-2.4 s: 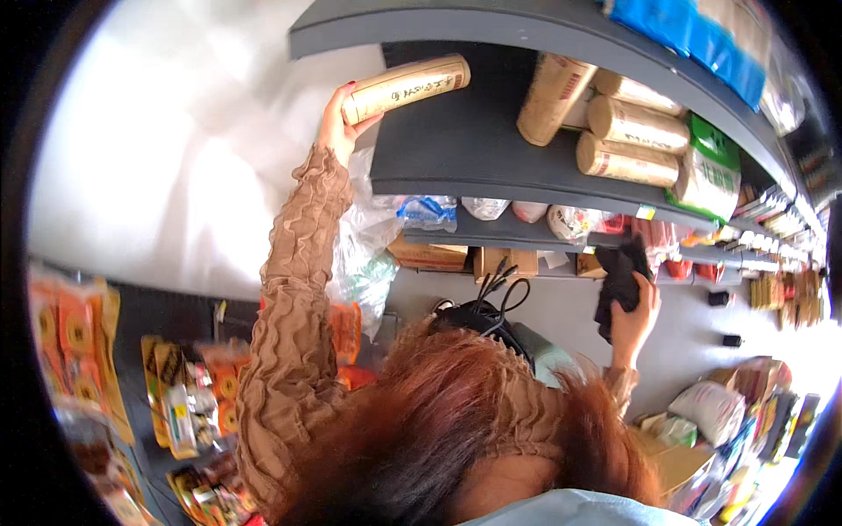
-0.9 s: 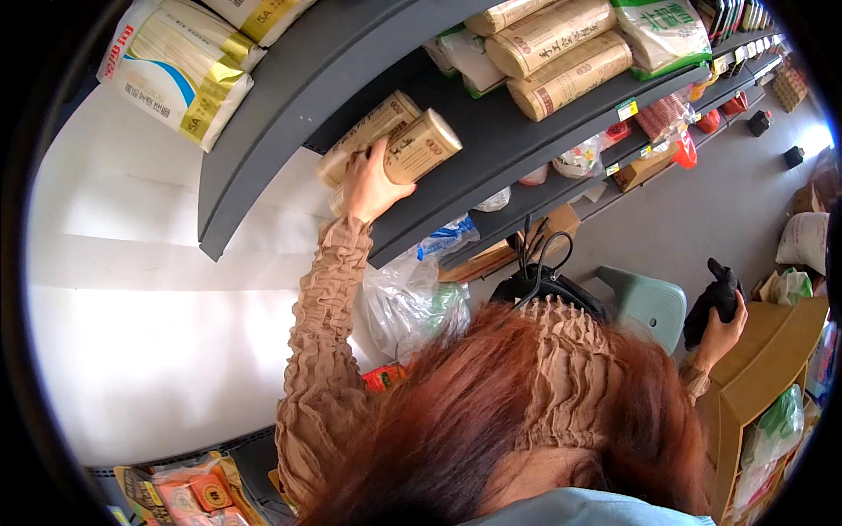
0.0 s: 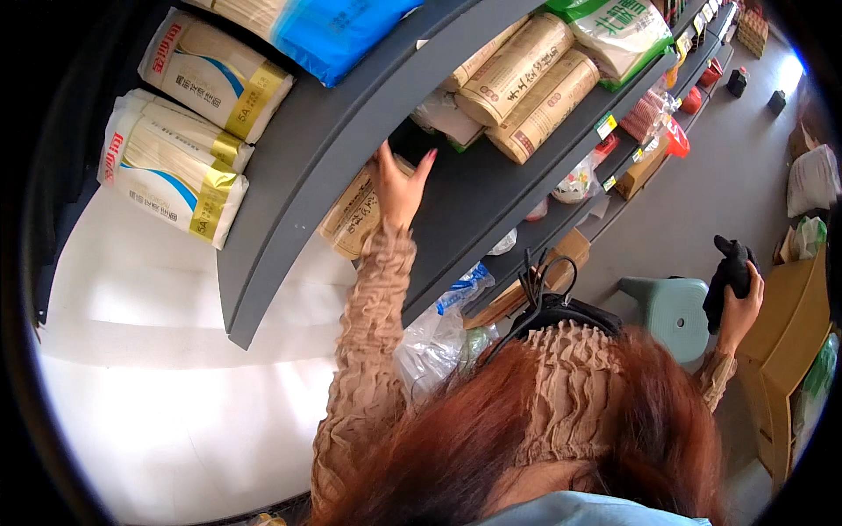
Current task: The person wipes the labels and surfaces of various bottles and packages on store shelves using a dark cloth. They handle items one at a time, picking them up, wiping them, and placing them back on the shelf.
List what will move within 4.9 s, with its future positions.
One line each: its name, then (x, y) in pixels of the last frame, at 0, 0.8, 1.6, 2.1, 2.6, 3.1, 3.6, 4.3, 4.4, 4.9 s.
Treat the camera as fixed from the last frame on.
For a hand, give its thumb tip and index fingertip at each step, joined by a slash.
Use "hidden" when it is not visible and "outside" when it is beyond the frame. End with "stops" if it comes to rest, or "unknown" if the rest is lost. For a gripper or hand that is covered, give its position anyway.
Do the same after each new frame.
dark cloth: (728, 279) (729, 302) (710, 252) (724, 289) (728, 315) (714, 261) (719, 282) (733, 312) (725, 306) (721, 290)
paper-wrapped noodle roll: (483, 55) (443, 70) (403, 219) (393, 227) (379, 237) stops
paper-wrapped noodle roll: (516, 68) (516, 68) (516, 68) (532, 59) (485, 118) (436, 242) (411, 268) (360, 322) stops
paper-wrapped noodle roll: (543, 105) (543, 105) (543, 105) (543, 105) (543, 105) (543, 105) (543, 105) (553, 120) (531, 128) (411, 184)
left hand: (437, 158)/(388, 123) (451, 91)/(406, 58) (386, 261)/(362, 231) (530, 85)/(491, 42) (478, 147)/(432, 88) (424, 282)/(401, 242) (539, 160)/(520, 110) (553, 158)/(523, 105) (528, 172)/(496, 116) (412, 181)/(381, 150)
right hand: (734, 288)/(749, 261) (735, 311)/(751, 288) (719, 260)/(730, 232) (730, 298)/(747, 274) (735, 321)/(751, 301) (723, 266)/(731, 237) (726, 287)/(738, 262) (741, 316)/(755, 305) (737, 307)/(752, 294) (730, 289)/(745, 273)

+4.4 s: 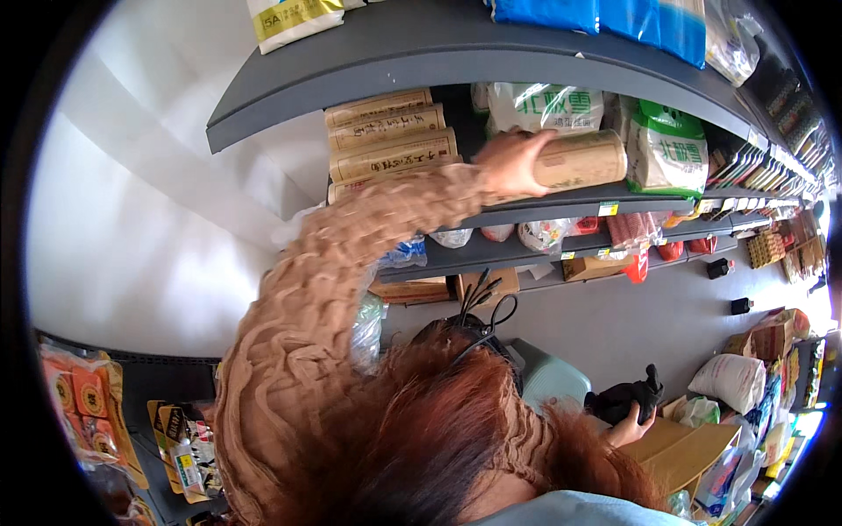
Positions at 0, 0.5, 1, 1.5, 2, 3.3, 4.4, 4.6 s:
dark cloth: (625, 400) (629, 384) (626, 395) (628, 382) (631, 369) (633, 396) (632, 406) (629, 410)
paper-wrapped noodle roll: (368, 188) (368, 188) (368, 188) (370, 192) (416, 185) (391, 158) stops
paper-wrapped noodle roll: (570, 163) (453, 130) (386, 110) stops
green and white noodle bag: (545, 109) (545, 109) (545, 109) (545, 109) (545, 109) (552, 113) (540, 123) (536, 125)
left hand: (543, 192)/(550, 135) (466, 126)/(446, 89) (376, 128)/(368, 98) (394, 218)/(397, 164) (432, 216)/(442, 157) (515, 137)/(506, 86) (494, 71)/(480, 56) (482, 62)/(471, 50)
right hand: (636, 405)/(652, 401) (639, 386)/(655, 380) (637, 398)/(654, 394) (636, 385)/(656, 379) (639, 375)/(659, 367) (645, 400)/(659, 399) (640, 412)/(656, 410) (637, 416)/(653, 415)

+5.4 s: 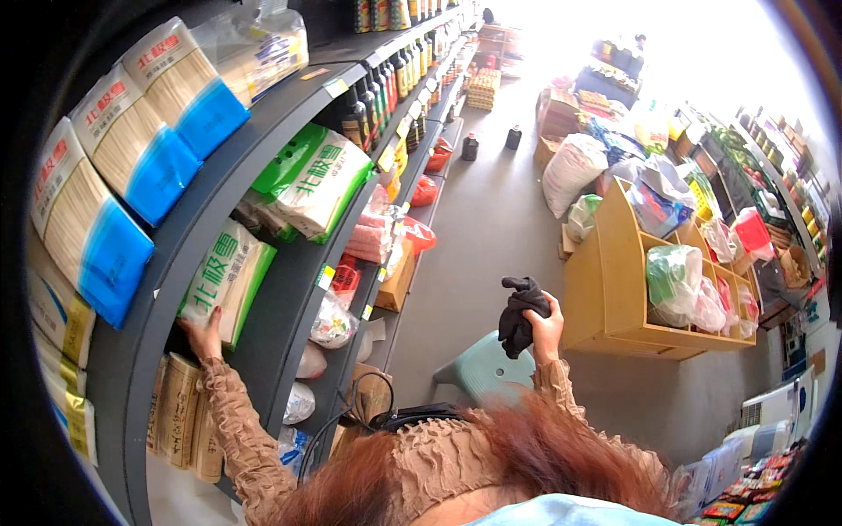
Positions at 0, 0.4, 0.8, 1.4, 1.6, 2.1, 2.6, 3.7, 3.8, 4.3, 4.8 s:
dark cloth: (521, 316) (526, 319) (505, 314) (458, 294) (498, 305) (563, 328) (541, 311) (466, 313) (477, 313) (535, 322) (607, 334)
left hand: (214, 310)/(178, 313) (222, 308)/(182, 307) (267, 322)/(251, 302) unknown
right hand: (527, 312)/(539, 293) (541, 311)/(548, 296) (538, 301)/(519, 289) (496, 275)/(473, 265) (533, 287)/(513, 281) (579, 333)/(580, 314) (542, 322)/(554, 298) (500, 318)/(485, 298) (510, 319)/(496, 299) (554, 331)/(550, 315) (603, 342)/(618, 335)

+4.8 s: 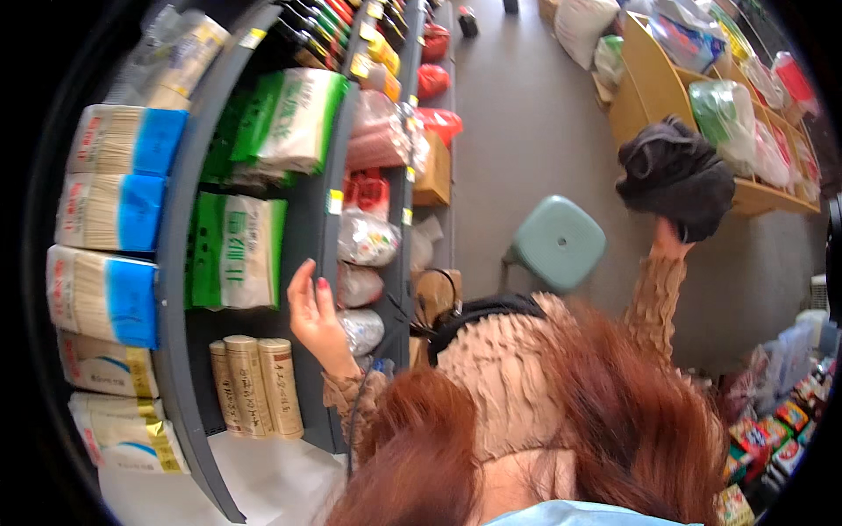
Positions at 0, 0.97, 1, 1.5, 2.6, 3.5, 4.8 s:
dark cloth: (675, 178) (405, 156) (407, 158) (409, 101) (447, 66) (439, 68) (436, 77)
teal plastic stool: (558, 243) (558, 243) (559, 241) (567, 220) (558, 194) hidden hidden
left hand: (322, 282)/(312, 264) (384, 156)/(411, 138) (381, 158)/(409, 139) (394, 108)/(395, 100) (437, 66)/(439, 66) (436, 64)/(432, 67) outside
right hand: (672, 187)/(688, 177) (411, 179)/(411, 135) (412, 184)/(405, 141) (569, 239)/(567, 233) (596, 180)/(598, 179) (487, 74)/(483, 72) (441, 55)/(426, 63)

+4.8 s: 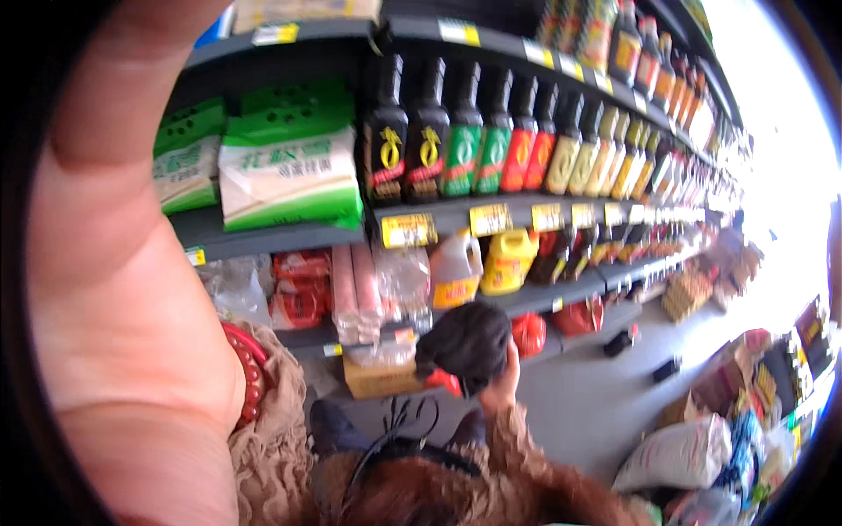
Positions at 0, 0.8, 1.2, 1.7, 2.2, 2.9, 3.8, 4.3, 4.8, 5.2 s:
dark cloth: (464, 346) (509, 365) (502, 365) (512, 365) (583, 275) (530, 272) (555, 285) (547, 298) (559, 310) (555, 314)
black-label soy sauce bottle: (387, 138) (387, 138) (391, 136) (399, 129) (468, 304) (477, 323) (451, 341) (478, 354) (463, 354) (466, 348)
right hand: (508, 341)/(486, 324) (547, 368)/(528, 348) (539, 368)/(520, 351) (546, 375)/(527, 352) (569, 315)/(597, 275) (554, 281)/(547, 248) (557, 283)/(567, 264) (550, 344)/(551, 304) (546, 326)/(560, 295) (554, 331)/(561, 297)

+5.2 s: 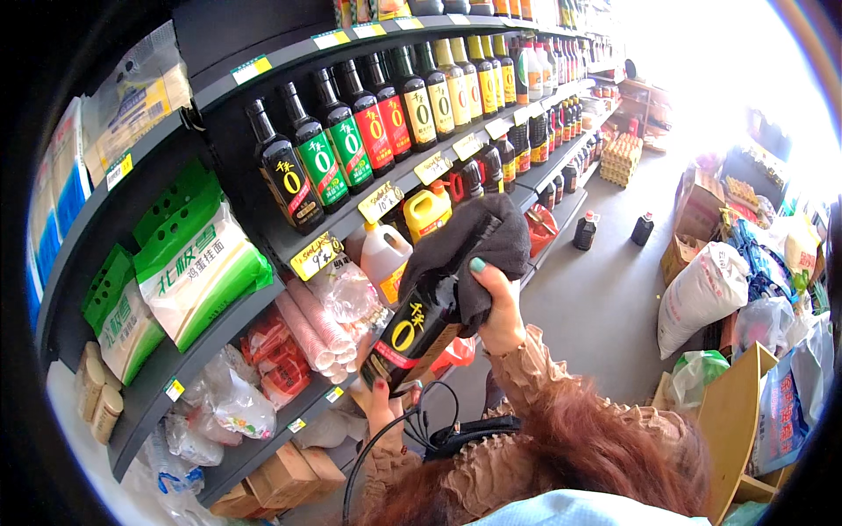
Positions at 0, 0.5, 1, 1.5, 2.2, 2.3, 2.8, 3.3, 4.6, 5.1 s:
dark cloth: (474, 250) (490, 246) (477, 249) (489, 249) (448, 277) (448, 281) (462, 286) (433, 340) (446, 342) (459, 342)
black-label soy sauce bottle: (418, 326) (430, 334) (422, 324) (437, 264) (407, 264) (410, 271) (407, 294) (371, 324) (265, 442) (199, 454)
left hand: (376, 379)/(386, 345) (385, 368)/(412, 355) (384, 358)/(411, 344) (386, 335)/(433, 321) (414, 344)/(362, 326) (396, 328)/(350, 303) (379, 235)/(375, 226) (392, 339)/(350, 305) (254, 435)/(242, 432) (189, 463)/(173, 459)
right hand: (478, 266)/(472, 232) (503, 266)/(494, 222) (484, 266)/(477, 235) (470, 295)/(470, 227) (429, 302)/(412, 277) (432, 303)/(413, 289) (463, 311)/(439, 307) (432, 314)/(418, 309) (447, 316)/(442, 309) (459, 320)/(454, 316)

